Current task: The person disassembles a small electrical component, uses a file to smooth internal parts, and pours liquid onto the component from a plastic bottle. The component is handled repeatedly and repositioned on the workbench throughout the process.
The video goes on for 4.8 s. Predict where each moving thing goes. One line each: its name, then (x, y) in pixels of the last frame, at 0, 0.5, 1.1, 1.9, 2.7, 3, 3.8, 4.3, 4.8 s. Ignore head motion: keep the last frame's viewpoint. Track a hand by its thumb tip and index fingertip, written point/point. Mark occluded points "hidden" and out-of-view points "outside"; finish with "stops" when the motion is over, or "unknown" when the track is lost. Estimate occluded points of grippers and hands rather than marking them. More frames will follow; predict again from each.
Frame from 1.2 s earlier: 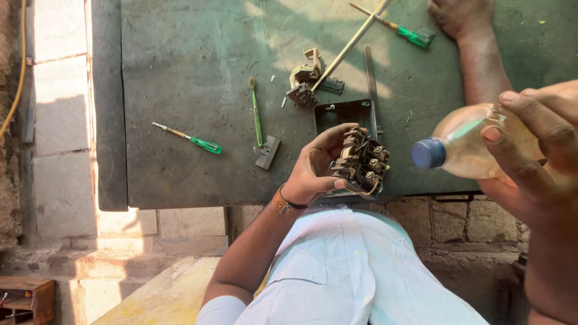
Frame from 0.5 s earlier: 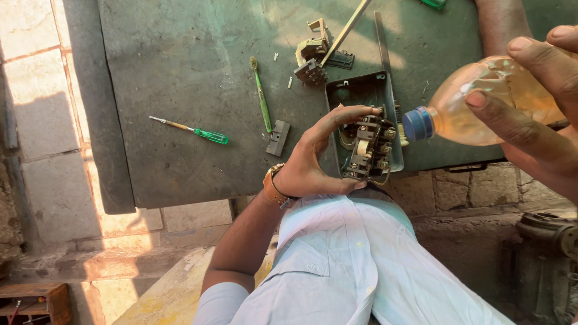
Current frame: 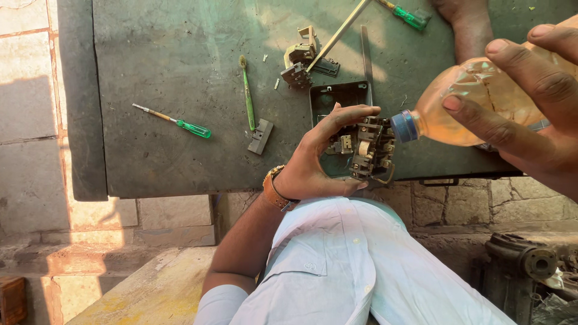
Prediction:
black electrical contactor block: (373, 150) (377, 155) (373, 145) (378, 132) (374, 134) (374, 138) (371, 148) (367, 148) (364, 148)
clear plastic bottle with blue cap: (497, 95) (498, 94) (499, 103) (490, 118) (500, 117) (504, 118) (508, 100) (504, 105) (504, 114)
left hand: (362, 189)/(365, 115) (364, 196)/(372, 118) (356, 183)/(363, 107) (364, 171)/(366, 97) (350, 171)/(357, 97) (346, 174)/(358, 99) (341, 183)/(361, 107) (337, 181)/(356, 106) (338, 181)/(356, 105)
right hand: (477, 119)/(454, 104) (470, 129)/(441, 107) (471, 131)/(435, 114) (468, 149)/(425, 140) (479, 152)/(443, 130) (486, 149)/(450, 132) (480, 125)/(449, 104) (482, 127)/(450, 109) (477, 139)/(440, 120)

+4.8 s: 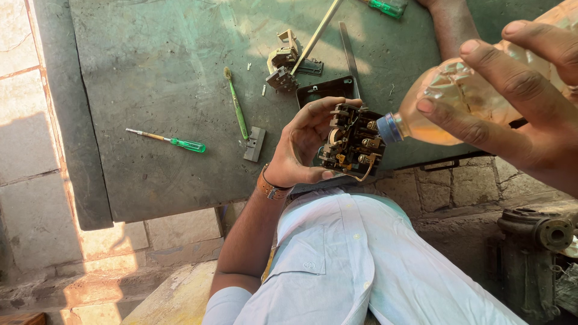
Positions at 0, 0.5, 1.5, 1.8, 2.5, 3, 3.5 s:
black electrical contactor block: (354, 141) (341, 127) (352, 137) (338, 124) (332, 120) (348, 123) (346, 122)
clear plastic bottle with blue cap: (486, 88) (463, 91) (468, 70) (440, 99) (440, 108) (442, 112) (461, 89)
left hand: (332, 176)/(341, 100) (353, 159)/(351, 89) (357, 170)/(359, 97) (352, 158)/(347, 88) (320, 134)/(327, 82) (358, 154)/(363, 93) (360, 154)/(355, 77)
right hand: (464, 117)/(423, 103) (453, 121)/(409, 109) (451, 87)/(411, 74) (417, 132)/(421, 77) (416, 124)/(464, 94) (415, 127)/(427, 106) (434, 120)/(408, 104)

